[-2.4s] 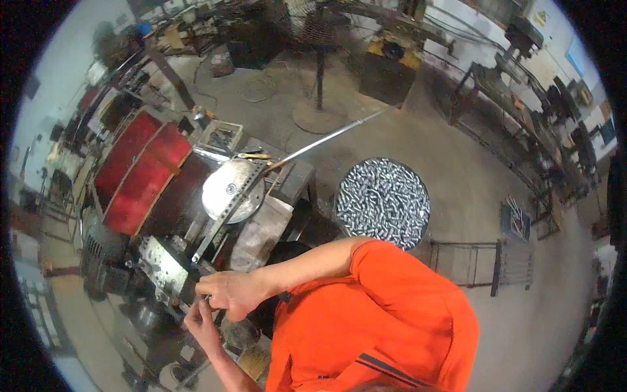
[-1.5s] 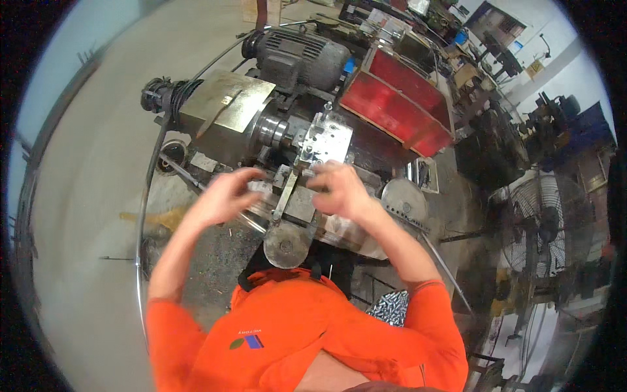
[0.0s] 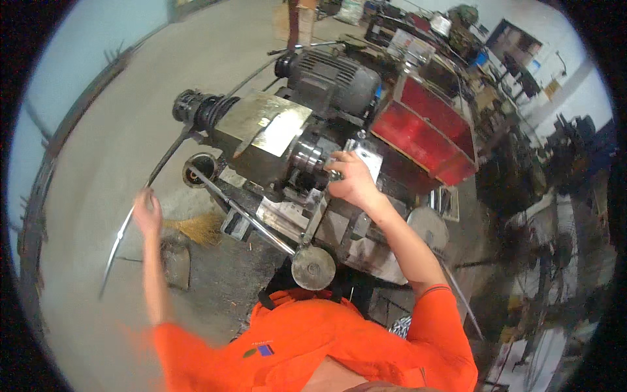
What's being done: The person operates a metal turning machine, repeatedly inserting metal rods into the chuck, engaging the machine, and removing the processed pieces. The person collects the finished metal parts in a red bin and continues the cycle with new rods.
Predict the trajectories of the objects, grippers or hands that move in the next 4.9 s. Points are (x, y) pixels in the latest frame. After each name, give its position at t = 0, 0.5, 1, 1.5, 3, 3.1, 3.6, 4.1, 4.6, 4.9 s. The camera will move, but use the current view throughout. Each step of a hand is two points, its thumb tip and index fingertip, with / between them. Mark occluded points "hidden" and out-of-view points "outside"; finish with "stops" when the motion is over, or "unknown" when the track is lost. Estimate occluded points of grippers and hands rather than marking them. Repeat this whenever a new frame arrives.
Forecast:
steel feed lever on large disc: (459, 292) (459, 292) (448, 296) (407, 310) (455, 294) (454, 292) (458, 297) stops
short shiny metal rod: (331, 174) (315, 165) (315, 165) (315, 165) (315, 165) (315, 165) (315, 165) (322, 171) (309, 164) (308, 162)
left hand: (153, 200)/(151, 194) (216, 225)/(215, 220) (197, 182)/(199, 189) (208, 183)/(205, 184) (233, 233)/(225, 229) (229, 232)/(222, 227) (230, 236)/(222, 228) (188, 215)/(186, 208) (138, 207)/(145, 223) (143, 208)/(147, 221)
right hand: (336, 185)/(331, 169) (433, 257)/(437, 242) (444, 307)/(451, 306) (395, 326)/(394, 319) (453, 292)/(461, 287) (453, 295)/(461, 289) (438, 280)/(457, 268) (333, 186)/(330, 169) (317, 176)/(316, 172) (316, 176)/(318, 171)

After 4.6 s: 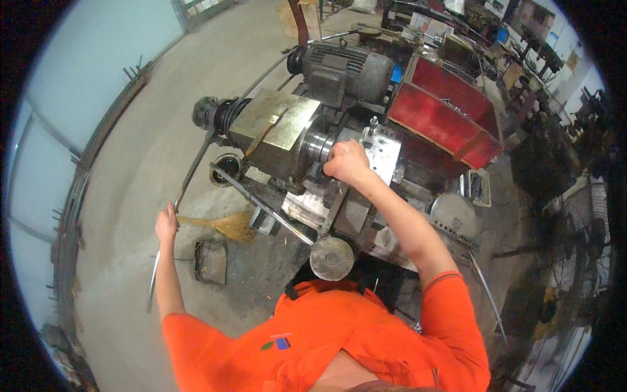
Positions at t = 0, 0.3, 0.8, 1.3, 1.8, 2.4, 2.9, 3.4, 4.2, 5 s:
long curved steel clamping lever: (189, 176) (189, 181) (200, 193) (205, 181) (210, 162) (209, 183) stops
short shiny metal rod: (332, 155) (330, 153) (349, 153) (403, 118) hidden hidden hidden hidden hidden hidden
short shiny metal rod: hidden hidden hidden hidden hidden hidden (438, 334) (442, 317) (366, 237) (342, 154)
left hand: (170, 203)/(176, 218) (174, 205)/(178, 217) (193, 214)/(190, 225) (203, 226)/(192, 226) (202, 224)/(192, 221) (293, 201)/(292, 197) (289, 200)/(285, 195) (298, 200)/(297, 195) (371, 241)/(364, 242) (188, 217)/(183, 213)
right hand: (335, 166)/(335, 162) (334, 166)/(337, 161) (339, 168)/(344, 162) (403, 135)/(405, 127) (464, 170)/(468, 152) (460, 323)/(463, 322) (434, 341)/(437, 339) (435, 323)/(440, 316) (373, 269)/(370, 249) (346, 167)/(347, 161)

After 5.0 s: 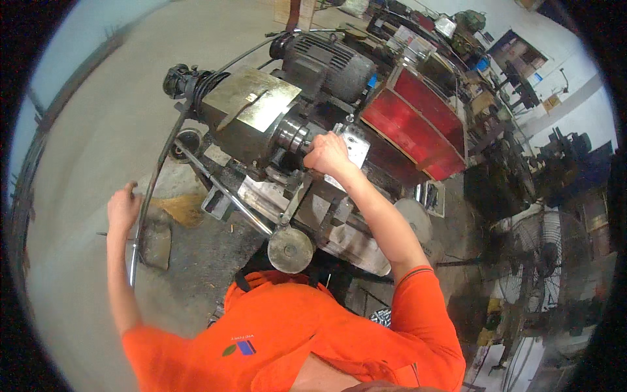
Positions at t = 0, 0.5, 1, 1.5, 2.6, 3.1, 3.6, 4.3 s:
long curved steel clamping lever: (158, 170) (157, 167) (140, 143) (150, 138) stops
steel feed lever on large disc: (437, 296) (437, 296) (437, 296) (437, 296) (386, 306) (382, 304) (421, 298) (432, 297)
left hand: (142, 192)/(137, 188) (150, 219)/(142, 219) (107, 188)/(105, 184) (208, 210)/(203, 200) (194, 157)/(194, 158) (193, 157)/(190, 158) (194, 158)/(193, 162) (213, 204)/(203, 203)
right hand: (313, 159)/(314, 153) (303, 156)/(308, 150) (310, 158)/(315, 154) (379, 219)/(379, 202) (375, 321)/(374, 320) (369, 320)/(369, 315) (420, 311)/(426, 305) (416, 297)/(438, 290)

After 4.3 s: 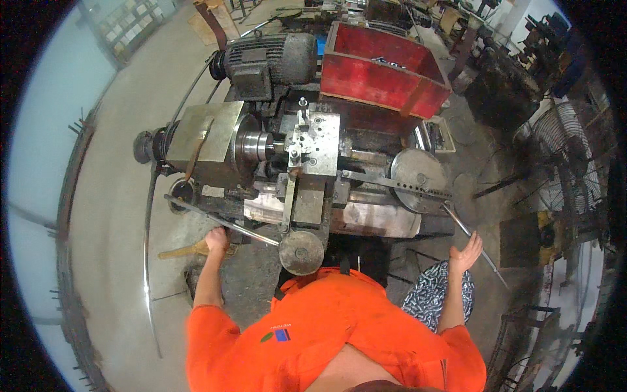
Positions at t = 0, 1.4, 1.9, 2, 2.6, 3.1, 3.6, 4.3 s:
long curved steel clamping lever: (150, 204) (155, 241) (163, 235) (160, 217) (164, 215) stops
short shiny metal rod: (278, 147) (278, 140) (301, 127) (329, 106) hidden hidden hidden hidden
short shiny metal rod: hidden hidden hidden hidden hidden hidden (436, 288) (441, 270)
left hand: (232, 232)/(223, 235) (149, 261)/(157, 272) (176, 271)/(172, 279) (174, 274)/(168, 280) (249, 220)/(247, 212) (251, 210)/(245, 207) (250, 210)/(245, 207) (254, 212)/(253, 210)
right hand: (456, 246)/(476, 232) (273, 152)/(279, 146) (299, 140)/(305, 134) (329, 116)/(332, 112) (442, 210)/(444, 192) (433, 297)/(434, 292) (429, 296)/(432, 293) (433, 284)/(438, 269)

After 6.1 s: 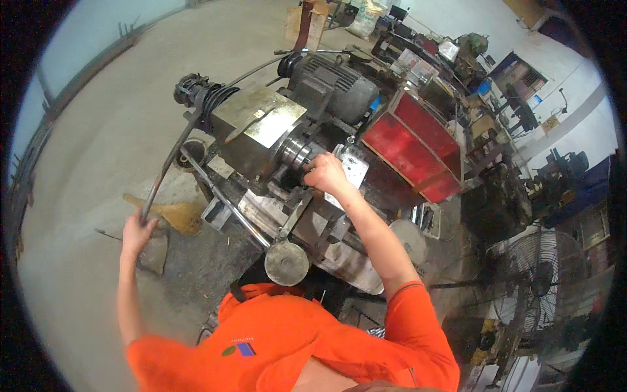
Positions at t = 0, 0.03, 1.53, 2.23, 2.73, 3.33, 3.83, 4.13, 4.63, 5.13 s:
long curved steel clamping lever: (167, 165) (166, 165) (158, 146) stops
steel feed lever on large disc: (429, 321) (429, 321) (429, 321) (424, 320) (380, 320) (396, 323) (426, 308) (429, 312) (428, 312) (437, 324)
left hand: (151, 218)/(144, 208) (152, 219)/(144, 208) (185, 202)/(179, 196) (195, 179)/(192, 179) (203, 167)/(200, 168) (201, 168)/(198, 177) (193, 183)/(195, 185) (212, 211)/(203, 208) (213, 214)/(206, 210) (211, 225)/(205, 216)
right hand: (313, 177)/(311, 170) (312, 177)/(311, 170) (382, 219)/(384, 196) (417, 325)/(425, 324) (365, 338)/(364, 330) (392, 336)/(397, 333) (428, 313)/(439, 306) (431, 314)/(436, 311) (429, 314)/(439, 309) (422, 289)/(438, 279)

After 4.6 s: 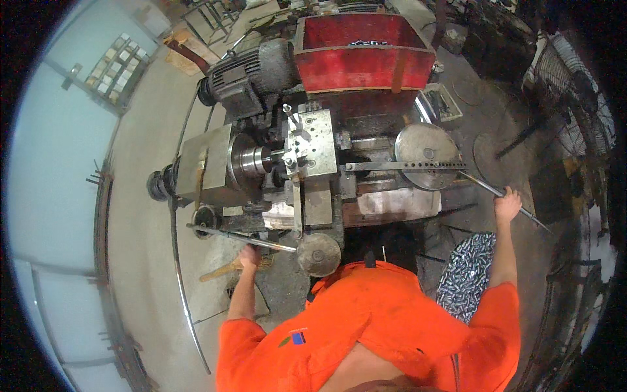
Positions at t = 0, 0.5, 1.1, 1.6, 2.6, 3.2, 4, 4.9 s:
long curved steel clamping lever: (174, 238) (174, 238) (178, 260) (173, 258) (187, 244) stops
steel feed lever on large disc: (501, 195) (513, 209) hidden hidden (505, 202) stops
short shiny metal rod: hidden hidden hidden hidden hidden hidden (473, 265) (335, 219)
left hand: (259, 246)/(253, 248) (263, 256)/(255, 253) (180, 280)/(173, 277) (180, 287)/(179, 288) (224, 253)/(215, 244) (265, 222)/(264, 219) (262, 222)/(258, 219) (331, 219)/(334, 225)
right hand: (501, 199)/(508, 188) (476, 182)/(485, 162) (283, 161)/(280, 152) (278, 167)/(280, 162) (382, 84)/(374, 64) (489, 244)/(491, 241) (475, 261)/(480, 260) (351, 249)/(340, 236)

